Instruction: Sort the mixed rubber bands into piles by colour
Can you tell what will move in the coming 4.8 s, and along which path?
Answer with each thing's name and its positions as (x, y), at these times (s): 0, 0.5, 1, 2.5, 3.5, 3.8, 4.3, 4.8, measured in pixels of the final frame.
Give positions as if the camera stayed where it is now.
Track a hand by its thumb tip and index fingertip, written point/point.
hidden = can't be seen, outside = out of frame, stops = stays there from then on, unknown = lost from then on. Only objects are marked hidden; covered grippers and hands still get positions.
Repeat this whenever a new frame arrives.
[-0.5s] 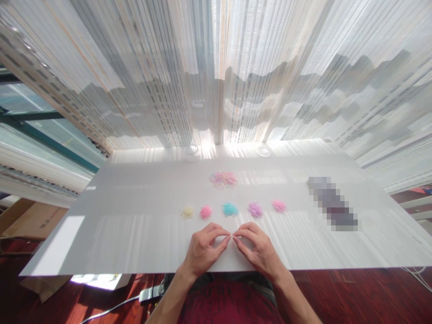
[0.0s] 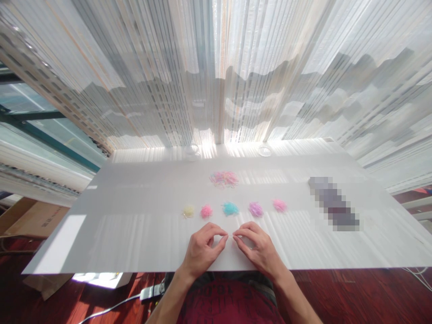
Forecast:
bright pink rubber band: (229, 235) (228, 236) (201, 213) (202, 205) hidden hidden hidden hidden
left hand: (225, 237)/(228, 238) (225, 238)/(227, 239) (198, 215)/(199, 214) (198, 206)/(201, 206) (227, 245)/(230, 236) (228, 238)/(232, 238) (224, 236)/(227, 237) (227, 236)/(231, 232)

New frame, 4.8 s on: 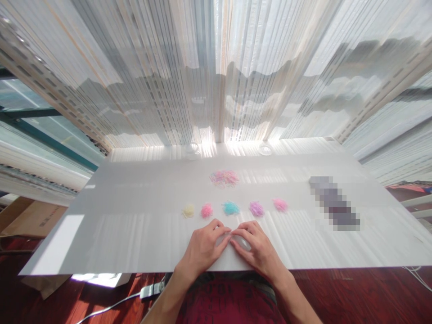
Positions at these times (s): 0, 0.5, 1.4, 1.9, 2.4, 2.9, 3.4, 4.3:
bright pink rubber band: (230, 234) (231, 236) (232, 236) (233, 238) (232, 236) (202, 214) (202, 213) hidden
left hand: (228, 236)/(231, 232) (227, 237)/(230, 237) (227, 238)/(230, 238) (228, 240)/(230, 240) (228, 239)/(230, 239) (200, 218)/(201, 217) (199, 216)/(202, 214) (227, 238)/(232, 238)

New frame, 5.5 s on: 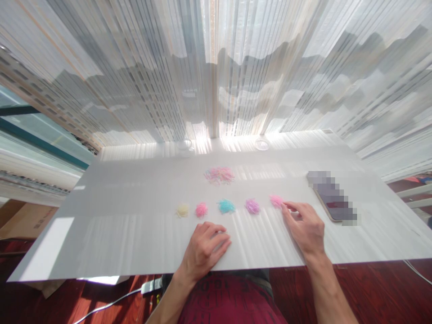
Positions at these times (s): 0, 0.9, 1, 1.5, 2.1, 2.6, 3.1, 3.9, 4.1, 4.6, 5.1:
pale yellow rubber band: hidden hidden hidden hidden (224, 236) (225, 235) (224, 236) (223, 236) (213, 231) (177, 209) (179, 209)
left hand: (227, 239)/(230, 239) (216, 236)/(222, 232) (217, 238)/(221, 233) (220, 240)/(223, 235) (220, 237)/(224, 238) (220, 237)/(223, 239) (220, 238)/(223, 239) (219, 239)/(223, 239) (208, 233)/(212, 233) (171, 211)/(174, 210) (172, 213)/(175, 210)
right hand: (284, 205)/(283, 205) (233, 242)/(232, 242) (232, 239)/(231, 241) (233, 238)/(230, 242) (229, 242)/(226, 240) (231, 238)/(229, 239) stops

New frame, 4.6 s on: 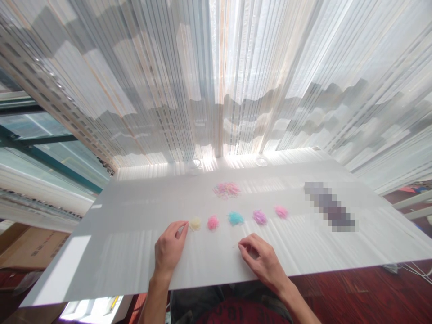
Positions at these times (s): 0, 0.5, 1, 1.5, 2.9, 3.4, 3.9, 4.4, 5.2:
left hand: (185, 225)/(187, 224) (185, 227)/(187, 224) (217, 241)/(219, 237) (230, 245)/(233, 246) (231, 249)/(234, 247) (229, 249)/(234, 249) (229, 249)/(233, 250) (229, 248)/(232, 250) (229, 246)/(231, 237)
right hand: (242, 246)/(241, 251) (242, 246)/(240, 251) (244, 245)/(238, 243) (243, 245)/(240, 245) (242, 248)/(238, 248) (241, 249)/(238, 250) (239, 248)/(238, 250) (236, 246)/(236, 247) (236, 242)/(234, 245)

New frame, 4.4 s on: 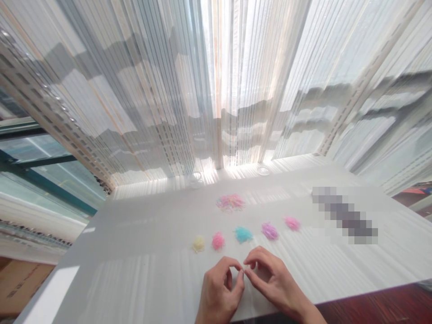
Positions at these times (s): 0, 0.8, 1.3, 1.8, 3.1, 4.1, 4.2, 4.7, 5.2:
left hand: (238, 271)/(241, 274) (238, 269)/(239, 258) (239, 270)/(243, 265) (239, 268)/(242, 268) (182, 248)/(183, 241) (226, 208)/(228, 199) (225, 208)/(227, 199) (230, 202)/(229, 188) (233, 195)/(233, 192)
right hand: (246, 269)/(246, 270) (246, 264)/(243, 267) (247, 264)/(242, 269) (248, 264)/(242, 267) (246, 261)/(245, 269) (237, 204)/(234, 197) (239, 201)/(235, 199) (237, 195)/(235, 196) (236, 191)/(234, 193)

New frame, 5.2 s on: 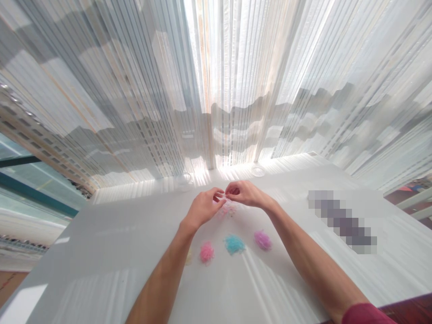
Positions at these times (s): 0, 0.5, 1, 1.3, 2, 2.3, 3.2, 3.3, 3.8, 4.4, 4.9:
small clump of mixed rubber bands: (225, 196) (232, 200) (238, 282) (235, 294) (239, 284) (239, 291) stops
left hand: (224, 200)/(225, 196) (210, 196)/(212, 189) (225, 236)/(229, 226) (228, 287)/(233, 278) (231, 290)/(235, 282) (238, 297)/(240, 290) (233, 292)/(236, 292) (232, 291)/(234, 292) (230, 290)/(233, 291) (230, 289)/(232, 287) (232, 290)/(237, 286)
right hand: (228, 196)/(226, 198) (232, 200)/(231, 203) (241, 283)/(238, 287) (239, 288)/(238, 280) (249, 276)/(243, 278) (249, 277)/(244, 275) (242, 288)/(240, 289) (242, 288)/(241, 289) (242, 287)/(242, 290) (244, 286)/(243, 288) (243, 287)/(241, 285)

